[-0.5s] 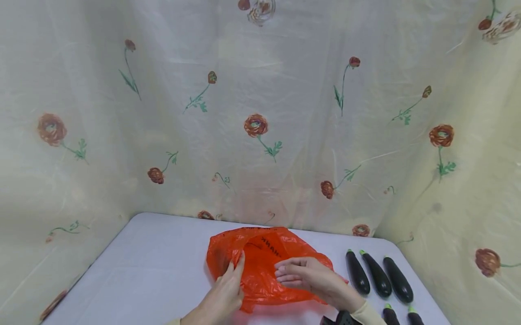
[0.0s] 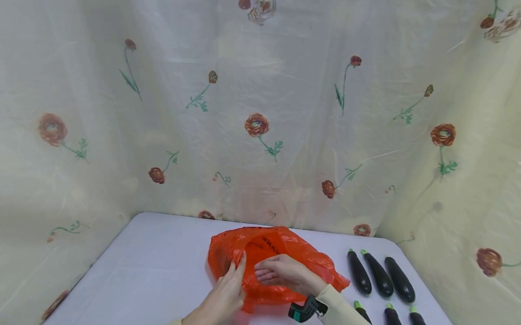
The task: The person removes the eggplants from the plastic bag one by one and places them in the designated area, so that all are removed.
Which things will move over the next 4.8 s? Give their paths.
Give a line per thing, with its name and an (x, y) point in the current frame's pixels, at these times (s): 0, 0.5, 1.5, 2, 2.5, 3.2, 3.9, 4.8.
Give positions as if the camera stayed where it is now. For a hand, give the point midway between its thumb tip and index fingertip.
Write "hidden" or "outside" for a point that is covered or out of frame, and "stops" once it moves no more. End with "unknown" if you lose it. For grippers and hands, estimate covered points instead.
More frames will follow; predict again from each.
dark purple eggplant: hidden hidden hidden hidden hidden (259, 273) (273, 273) (304, 287)

